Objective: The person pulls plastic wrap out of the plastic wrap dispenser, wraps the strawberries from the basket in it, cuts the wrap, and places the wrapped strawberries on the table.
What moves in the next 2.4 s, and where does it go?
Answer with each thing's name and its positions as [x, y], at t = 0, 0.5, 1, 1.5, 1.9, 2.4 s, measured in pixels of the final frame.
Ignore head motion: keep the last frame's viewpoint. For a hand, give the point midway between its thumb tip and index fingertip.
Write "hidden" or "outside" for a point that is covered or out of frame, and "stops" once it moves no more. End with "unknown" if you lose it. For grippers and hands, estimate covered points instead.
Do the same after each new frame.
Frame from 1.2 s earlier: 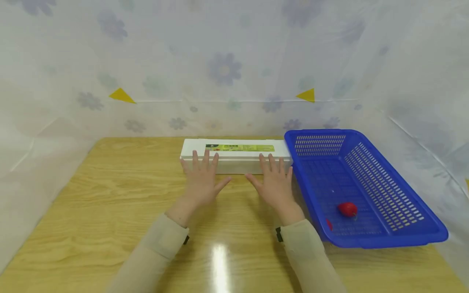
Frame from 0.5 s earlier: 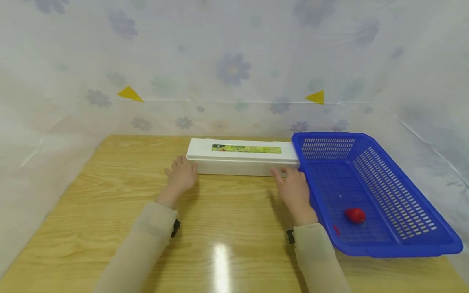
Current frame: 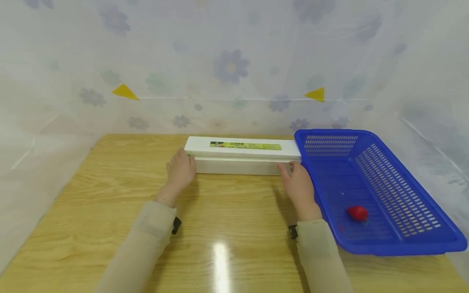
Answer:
white plastic wrap dispenser lid: [243, 146] [238, 142] [238, 140] [237, 133] [236, 127] [234, 130]
left hand: [189, 152] [179, 143] [183, 133] [182, 128] [184, 132] [183, 135]
right hand: [287, 163] [289, 162] [291, 156] [288, 153] [285, 154] [285, 156]

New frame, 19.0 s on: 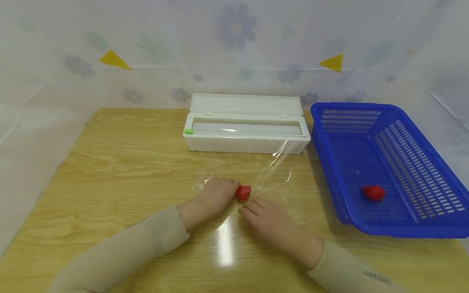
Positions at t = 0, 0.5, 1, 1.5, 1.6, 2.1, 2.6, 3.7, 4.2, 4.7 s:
clear plastic wrap sheet: [246, 169] [246, 168] [247, 168] [247, 164] [247, 163] [247, 161] [248, 158] [247, 153] stops
red strawberry: [243, 193] [245, 189] [246, 189] [246, 181] [247, 179] [246, 176] [244, 171] [247, 161] stops
left hand: [237, 191] [238, 188] [237, 189] [240, 184] [239, 183] [244, 175] [242, 169] [236, 159] stops
right hand: [250, 209] [261, 191] [263, 190] [259, 183] [260, 182] [259, 178] [252, 184] [258, 166] [266, 163] [273, 165]

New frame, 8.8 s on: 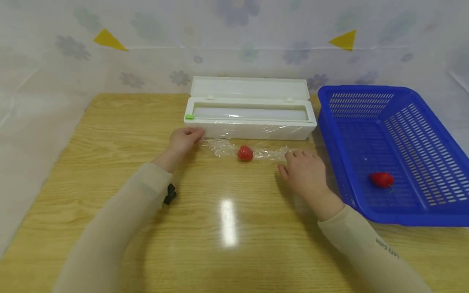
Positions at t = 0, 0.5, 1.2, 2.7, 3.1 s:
clear plastic wrap sheet: [248, 146] [240, 145] [217, 148] stops
green slide cutter: [190, 116] [190, 116] [190, 116] [217, 119] [233, 120]
left hand: [204, 133] [198, 130] [195, 133] stops
right hand: [287, 163] [275, 159] [199, 118] [221, 121] [234, 121]

